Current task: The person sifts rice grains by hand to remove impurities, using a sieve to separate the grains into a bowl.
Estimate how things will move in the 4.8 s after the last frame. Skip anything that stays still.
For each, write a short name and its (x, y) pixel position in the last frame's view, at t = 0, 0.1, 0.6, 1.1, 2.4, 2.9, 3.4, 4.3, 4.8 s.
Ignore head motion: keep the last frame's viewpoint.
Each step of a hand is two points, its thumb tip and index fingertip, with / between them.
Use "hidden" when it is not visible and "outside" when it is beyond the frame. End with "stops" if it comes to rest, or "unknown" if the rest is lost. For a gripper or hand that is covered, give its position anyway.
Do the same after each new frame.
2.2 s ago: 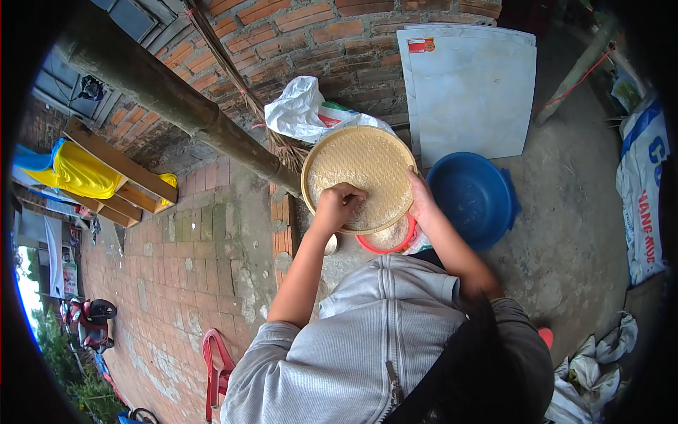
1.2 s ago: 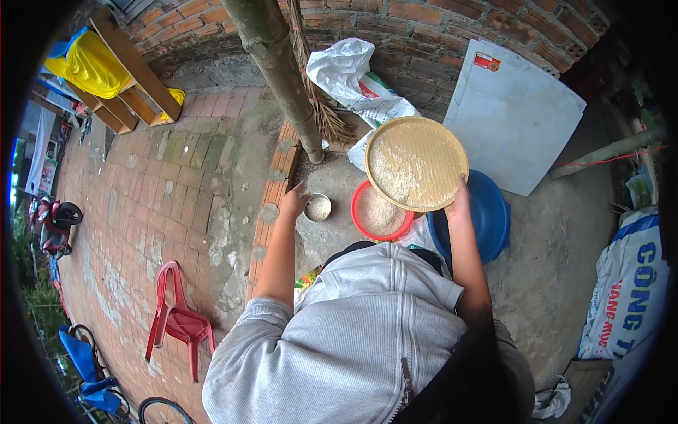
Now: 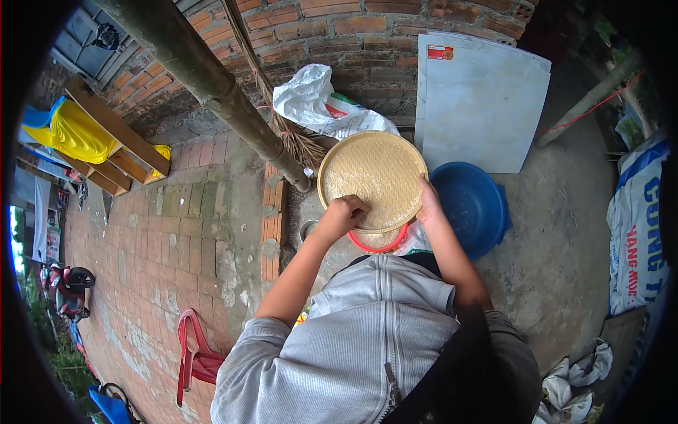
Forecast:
round woven sieve tray: (373, 182) (375, 182) (385, 178) (400, 178) (362, 186) (342, 182) (271, 225) (243, 267) (314, 195)
left hand: (362, 215)/(366, 209) (360, 207)/(362, 201) (310, 200)/(308, 196) (295, 221)/(287, 211) (316, 191)/(327, 189) (301, 199)/(310, 194) (247, 260)/(254, 251) (233, 301)/(235, 293) (283, 219)/(290, 216)

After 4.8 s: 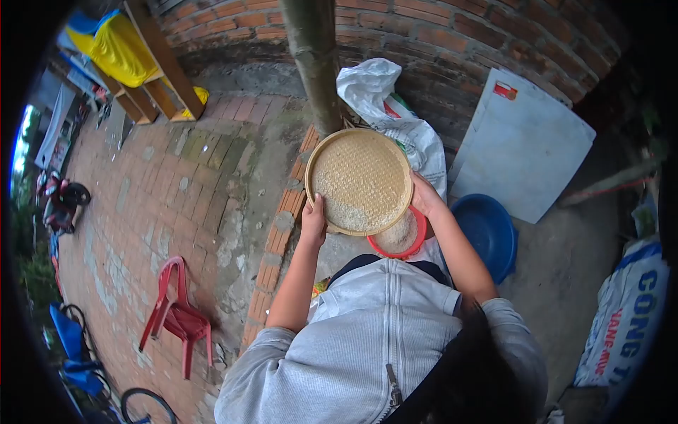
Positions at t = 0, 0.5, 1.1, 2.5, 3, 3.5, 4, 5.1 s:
round woven sieve tray: (359, 182) (378, 189) (451, 205) (505, 211) (435, 228) (439, 226) (444, 231) (429, 217)
left hand: (322, 196)/(329, 195) (341, 191)/(341, 193) (401, 190)/(400, 195) (348, 211)/(352, 212) (359, 238)/(360, 241) (386, 233)/(386, 236) (408, 226)/(408, 212) (390, 196)/(383, 184)
right hand: (409, 170)/(400, 167) (444, 203)/(431, 205) (483, 214)/(474, 211) (520, 231)/(522, 227) (457, 235)/(452, 232) (458, 228)/(457, 228) (462, 241)/(463, 239) (459, 224)/(455, 223)

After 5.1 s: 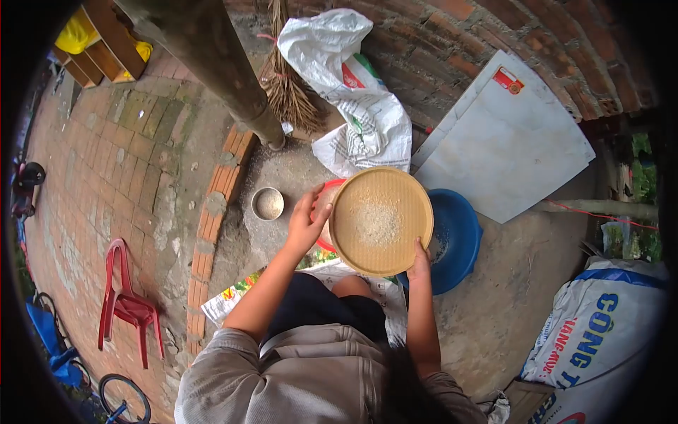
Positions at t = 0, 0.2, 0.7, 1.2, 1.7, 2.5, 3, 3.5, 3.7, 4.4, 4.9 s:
round woven sieve tray: (380, 222) (369, 214) (320, 197) (319, 197) (339, 205) (355, 199) (358, 201) (350, 200) (346, 204) (416, 221) (378, 208)
left hand: (328, 206)/(321, 188) (314, 197)/(309, 181) (244, 188)/(252, 172) (241, 186)/(251, 170) (261, 182)/(272, 168) (312, 197)/(307, 161) (416, 238)/(429, 215) (355, 224)/(365, 220) (349, 223)/(353, 215) (284, 183)/(285, 179) (255, 211)/(244, 188)
right hand: (416, 238)/(413, 232) (415, 228)/(413, 218) (401, 197)/(389, 186) (403, 196)/(396, 183) (415, 213)/(410, 199) (431, 213)/(424, 199) (439, 216)/(435, 200) (422, 212)/(417, 198) (415, 208)/(411, 196) (463, 246)/(463, 236) (437, 218)/(434, 207)

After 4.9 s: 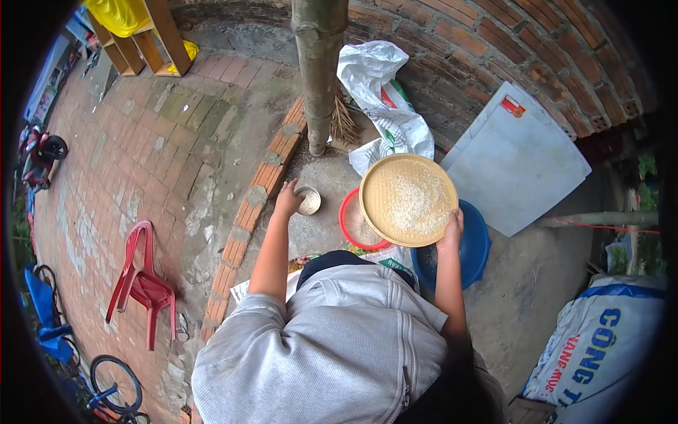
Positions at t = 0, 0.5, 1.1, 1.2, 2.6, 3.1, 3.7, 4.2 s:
round woven sieve tray: (409, 200) (371, 188) (390, 189) (386, 189) (222, 215) (200, 240) (311, 189) (351, 190)
left hand: (304, 198)/(296, 178) (319, 173)/(329, 172) (336, 172)/(346, 171) (333, 174)/(342, 171) (196, 244)/(200, 235) (185, 274)/(186, 266) (258, 203)/(267, 195) (364, 191)/(369, 178)
right hand: (455, 209)/(452, 201) (431, 187)/(425, 176) (387, 230)/(383, 215) (397, 226)/(393, 211) (312, 186)/(311, 183) (300, 192)/(292, 188) (365, 165)/(351, 164) (403, 187)/(390, 180)

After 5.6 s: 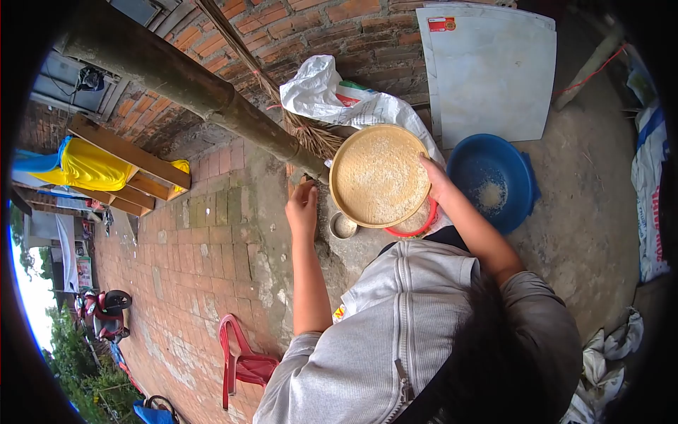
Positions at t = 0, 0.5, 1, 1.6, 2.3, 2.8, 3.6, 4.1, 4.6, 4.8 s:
round woven sieve tray: (380, 176) (383, 178) (386, 175) (376, 183) (345, 193) (346, 195) (272, 266) (271, 311) (300, 231) (321, 198)
left hand: (313, 190)/(310, 183) (424, 196)/(424, 181) (342, 196)/(340, 192) (321, 221)/(305, 218) (306, 213)/(312, 204) (307, 216)/(314, 211) (266, 299)/(265, 291) (273, 340)/(272, 335) (273, 264)/(277, 254) (285, 225)/(286, 217)
right hand: (419, 153)/(408, 155) (423, 155)/(412, 156) (429, 156)/(415, 158) (414, 159)/(403, 161) (389, 169)/(380, 161) (392, 191)/(387, 182) (306, 209)/(304, 206) (325, 234)/(311, 219) (322, 180)/(317, 189) (363, 157)/(352, 161)

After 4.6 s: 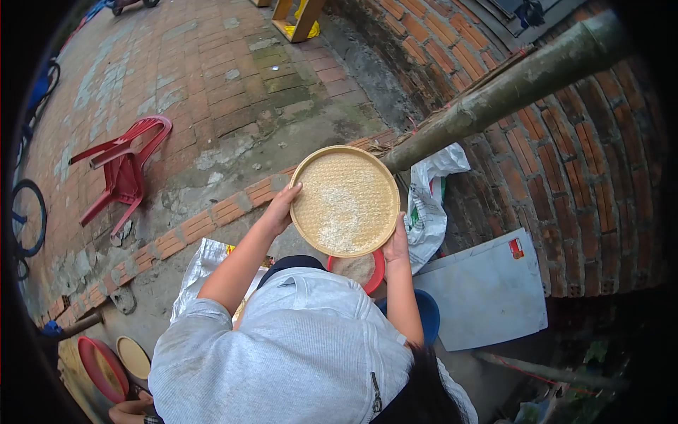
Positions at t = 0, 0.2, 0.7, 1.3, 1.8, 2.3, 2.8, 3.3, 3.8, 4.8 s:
round woven sieve tray: (344, 201) (383, 213) (416, 254) (417, 259) (416, 258) (410, 255) (414, 259) (406, 256) (415, 251) (431, 254)
left hand: (301, 184)/(308, 182) (351, 187)/(353, 183) (431, 267)/(443, 255) (431, 273)/(435, 274) (422, 303)/(432, 303) (412, 298)/(419, 300) (418, 306)/(427, 306) (396, 238)/(401, 238) (348, 206)/(349, 202) (423, 243)/(432, 233)
right hand: (403, 211)/(383, 203) (427, 238)/(415, 226) (448, 287)/(440, 273) (446, 291)/(439, 277) (447, 289)/(440, 274) (445, 284)/(435, 267) (445, 292)/(437, 275) (441, 283)/(431, 269) (449, 285)/(443, 269) (456, 295)/(452, 276)

